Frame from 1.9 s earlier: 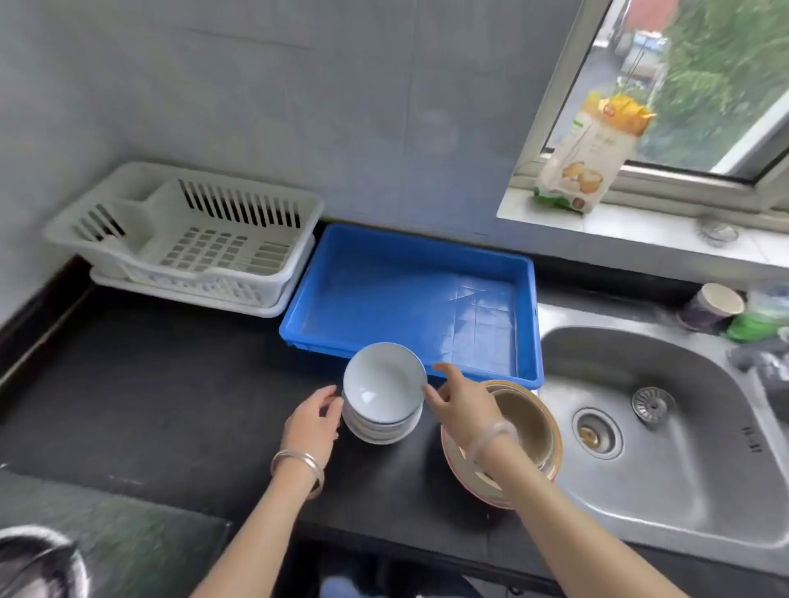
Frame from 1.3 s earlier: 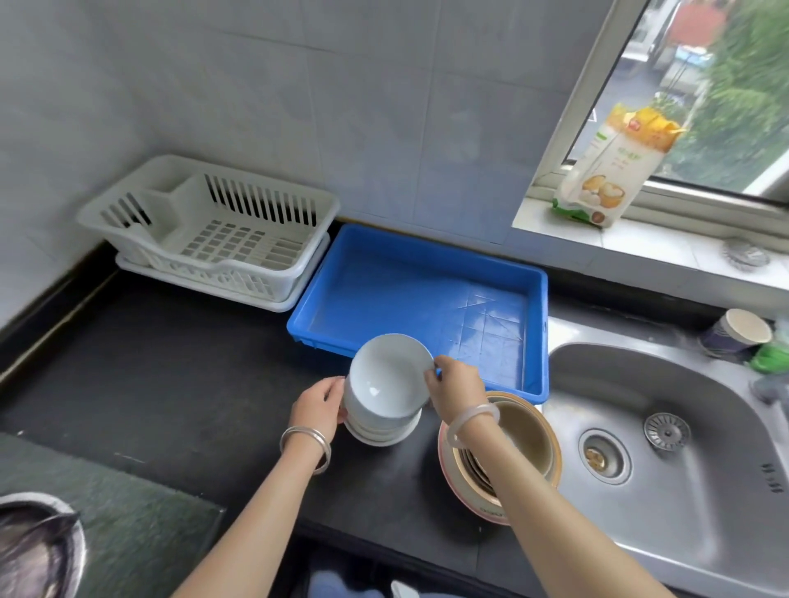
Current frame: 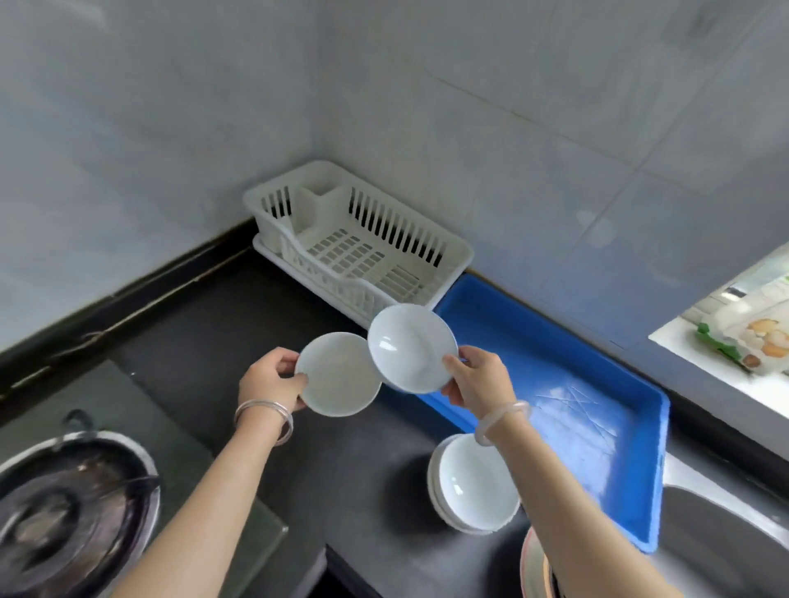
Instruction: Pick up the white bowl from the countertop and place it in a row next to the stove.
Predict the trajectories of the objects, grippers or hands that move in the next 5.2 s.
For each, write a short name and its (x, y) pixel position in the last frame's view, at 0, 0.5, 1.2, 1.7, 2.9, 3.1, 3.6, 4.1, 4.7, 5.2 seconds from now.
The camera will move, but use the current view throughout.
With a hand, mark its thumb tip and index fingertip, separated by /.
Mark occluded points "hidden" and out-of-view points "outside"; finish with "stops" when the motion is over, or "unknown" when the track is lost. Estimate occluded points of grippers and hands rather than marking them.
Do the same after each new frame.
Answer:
small white bowl: (412, 348) (296, 308) (253, 291) (249, 289) (223, 266) stops
white bowl: (338, 374) (218, 337) (183, 317) (184, 316) (169, 300) stops
small white bowl: (478, 483) (478, 483) (478, 483) (478, 483) (478, 483) (478, 483) (478, 483) (469, 476) (514, 465) (539, 464)
left hand: (301, 377)/(306, 361) (192, 355)/(183, 343) (166, 338)/(151, 331) (171, 336)/(160, 331) (164, 323)/(152, 318) (198, 334)/(188, 328) (422, 442)/(423, 428) (439, 469)/(442, 447) (441, 461)/(443, 448) (437, 446)/(451, 438)
right hand: (451, 362)/(443, 373) (327, 317)/(320, 321) (278, 299)/(279, 300) (268, 303)/(280, 298) (244, 275)/(254, 274) (271, 279)/(266, 282) (475, 427)/(467, 420) (508, 470)/(513, 471) (554, 468)/(547, 469) (578, 474)/(566, 474)

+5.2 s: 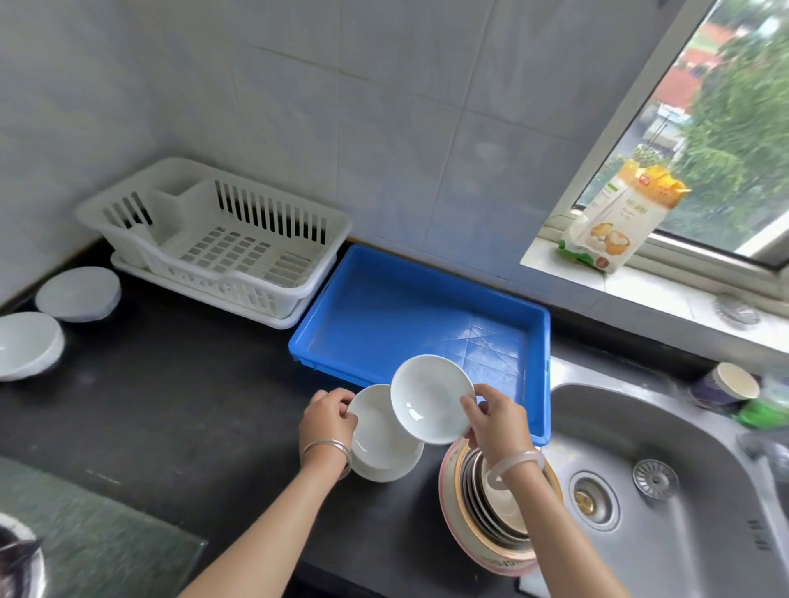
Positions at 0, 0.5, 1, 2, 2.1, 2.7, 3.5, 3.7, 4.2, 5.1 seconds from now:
small white bowl: (433, 398) (353, 352) (195, 339) (150, 329) (149, 329) (132, 319) stops
off-white bowl: (381, 430) (286, 379) (115, 390) (72, 380) stops
shallow white bowl: hidden (382, 450) (382, 450) (382, 450) (382, 450) (382, 450) (382, 450) (382, 450) (384, 436) (400, 417)
left hand: (343, 412)/(355, 401) (247, 385)/(251, 367) (73, 419)/(71, 402) (45, 412)/(30, 407) (46, 412)/(38, 408) (49, 413)/(42, 410) (103, 417)/(103, 413) (201, 414)/(208, 401) (348, 445)/(348, 426) (348, 447)/(347, 426)
right hand: (468, 396)/(459, 400) (390, 351)/(383, 357) (234, 333)/(231, 336) (182, 331)/(191, 326) (177, 336)/(193, 327) (158, 331)/(177, 321) (202, 320)/(199, 323) (295, 357)/(290, 363) (414, 429)/(422, 422) (439, 413)/(436, 413)

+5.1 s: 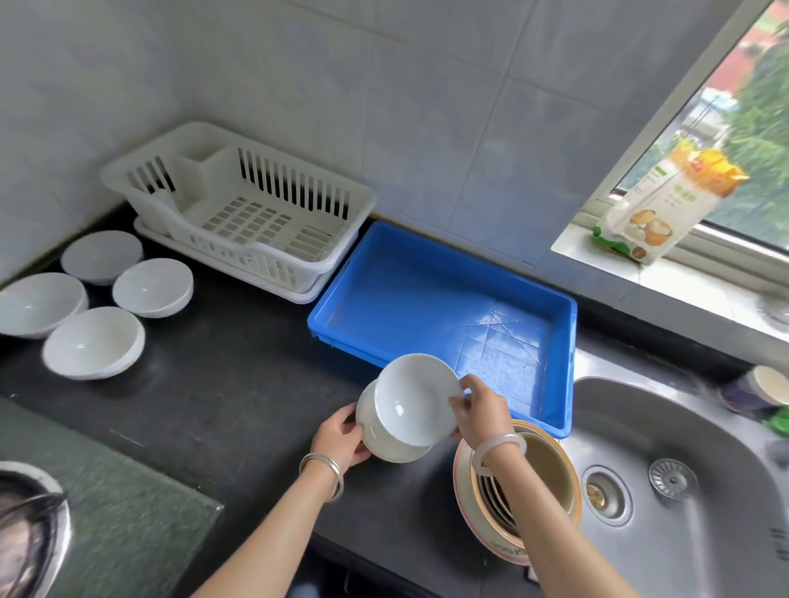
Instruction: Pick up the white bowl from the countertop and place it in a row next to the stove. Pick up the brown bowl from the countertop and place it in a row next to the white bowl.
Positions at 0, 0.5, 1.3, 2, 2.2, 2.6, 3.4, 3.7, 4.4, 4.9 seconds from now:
shallow white bowl: (418, 399) (362, 360) (238, 330) (226, 326) (220, 321) (215, 318) stops
larger cream-white bowl: (386, 434) (300, 394) (163, 389) (165, 389) (167, 388) (167, 386) (157, 383) stops
brown bowl: (536, 482) (536, 482) (536, 482) (536, 482) (536, 482) (536, 482) (536, 482) (536, 482) (538, 479) (570, 472)
left hand: (364, 426)/(363, 405) (268, 418)/(260, 393) (123, 427)/(109, 410) (125, 422)/(116, 410) (126, 422)/(118, 411) (126, 420)/(119, 412) (232, 421)/(235, 411) (401, 417)/(409, 408) (504, 452)/(504, 437) (507, 448)/(503, 443)
right hand: (458, 399)/(455, 398) (399, 363)/(403, 363) (274, 332)/(272, 328) (255, 334)/(264, 325) (249, 331)/(258, 323) (245, 329)/(254, 322) (323, 351)/(318, 350) (482, 414)/(476, 405) (568, 472)/(573, 471) (596, 471)/(610, 476)

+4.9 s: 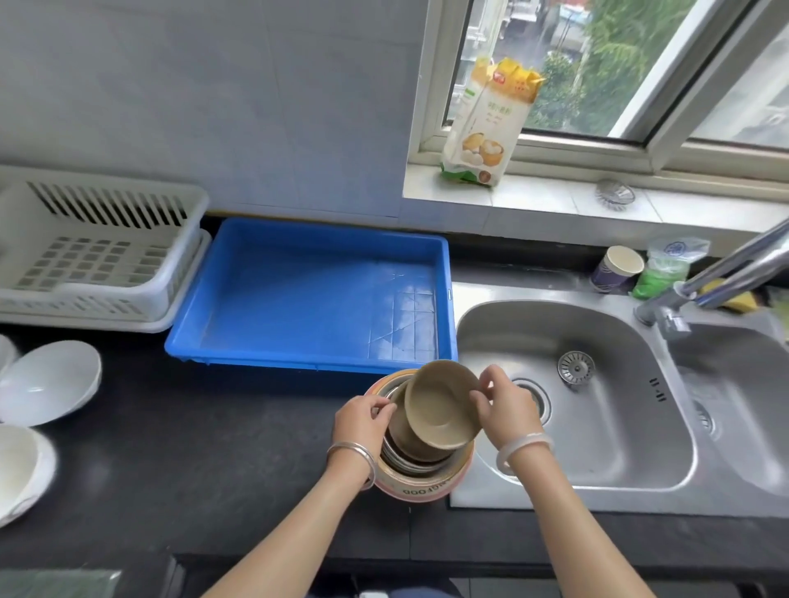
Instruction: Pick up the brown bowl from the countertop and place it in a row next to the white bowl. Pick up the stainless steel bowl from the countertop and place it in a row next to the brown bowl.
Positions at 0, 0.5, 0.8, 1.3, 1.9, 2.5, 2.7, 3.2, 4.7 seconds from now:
brown bowl: (443, 403) (461, 391) (448, 371) (279, 381) (132, 407) (122, 408) stops
brown bowl: (407, 435) (415, 421) (389, 390) (217, 426) (90, 491) (91, 497) (94, 497) (83, 498) (83, 498)
stainless steel bowl: hidden hidden (417, 425) (417, 425) (417, 425) (417, 425) (417, 425) (417, 425) (435, 414)
left hand: (391, 401)/(391, 398) (387, 392)/(388, 404) (351, 379)/(352, 391) (169, 450)/(170, 454) (45, 526)/(41, 521) (43, 531)/(46, 521) (40, 533)/(46, 520) (45, 527)/(42, 516) (381, 414)/(388, 393)
right hand: (475, 391)/(484, 392) (491, 387)/(494, 386) (477, 367)/(481, 365) (319, 368)/(321, 367) (174, 388)/(173, 381) (160, 392)/(164, 380) (160, 392)/(165, 380) (174, 382)/(177, 373) (473, 407)/(479, 412)

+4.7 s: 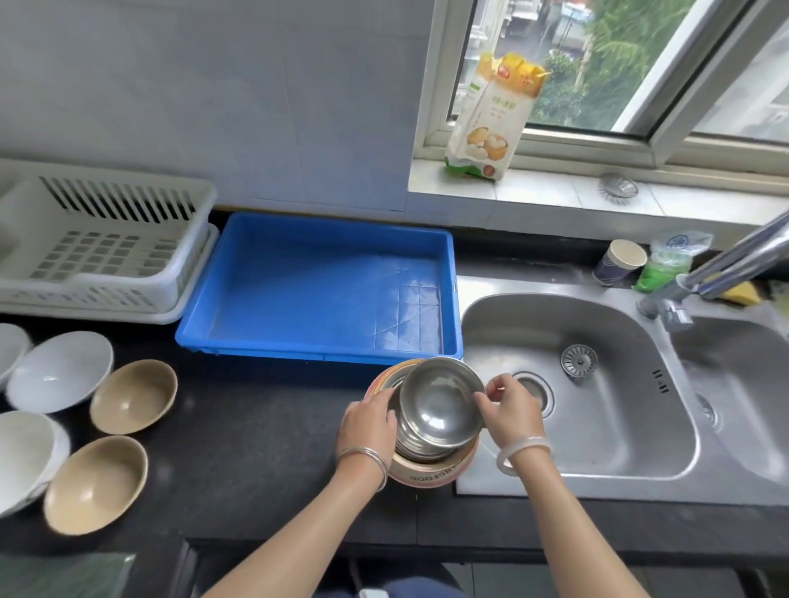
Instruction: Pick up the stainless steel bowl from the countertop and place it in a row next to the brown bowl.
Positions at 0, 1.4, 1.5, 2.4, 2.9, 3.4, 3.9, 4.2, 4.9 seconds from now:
stainless steel bowl: (441, 402) (404, 354) (373, 355) (226, 399) (214, 405) stops
stainless steel bowl: (415, 439) (354, 392) (324, 402) (198, 492) (191, 498) (190, 498) (180, 503) stops
left hand: (389, 401)/(395, 382) (312, 392)/(312, 388) (282, 406)/(279, 402) (151, 530)/(145, 525) (141, 533)/(139, 527) (131, 534)/(141, 516) (246, 447)/(247, 430) (371, 402)/(364, 389) (383, 410)/(382, 393)
right hand: (479, 396)/(485, 400) (436, 350)/(435, 346) (406, 349)/(405, 345) (258, 382)/(260, 379) (247, 389)/(251, 383) (247, 391)/(251, 384) (350, 372)/(344, 368) (446, 407)/(458, 382) (467, 403)/(468, 402)

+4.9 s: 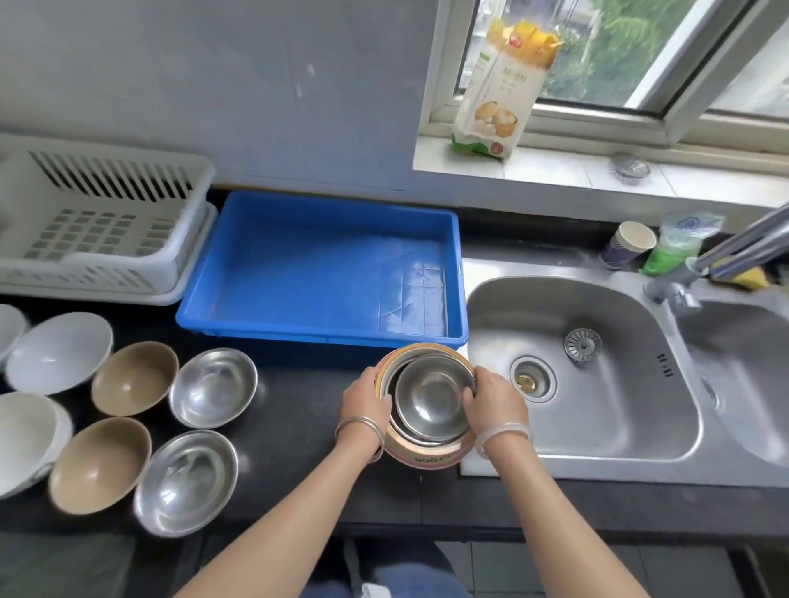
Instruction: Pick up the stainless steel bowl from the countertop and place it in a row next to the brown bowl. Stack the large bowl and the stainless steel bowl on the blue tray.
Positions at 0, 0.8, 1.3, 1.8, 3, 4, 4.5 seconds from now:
stainless steel bowl: (434, 396) (465, 384) (479, 381) (471, 359) (298, 388) stops
wide stainless steel bowl: (411, 429) (423, 404) (424, 400) (408, 374) (300, 479) (303, 477) (285, 480)
left hand: (388, 393)/(387, 375) (389, 386)/(386, 370) (392, 367)/(390, 369) (367, 353)/(372, 359) (240, 491)/(246, 492) (234, 481)/(241, 458) (325, 406)/(324, 389)
right hand: (473, 386)/(474, 385) (503, 379)/(505, 402) (512, 375)/(510, 396) (502, 354)/(494, 354) (326, 364)/(322, 366) (319, 364)/(319, 359) (420, 357)/(414, 337)

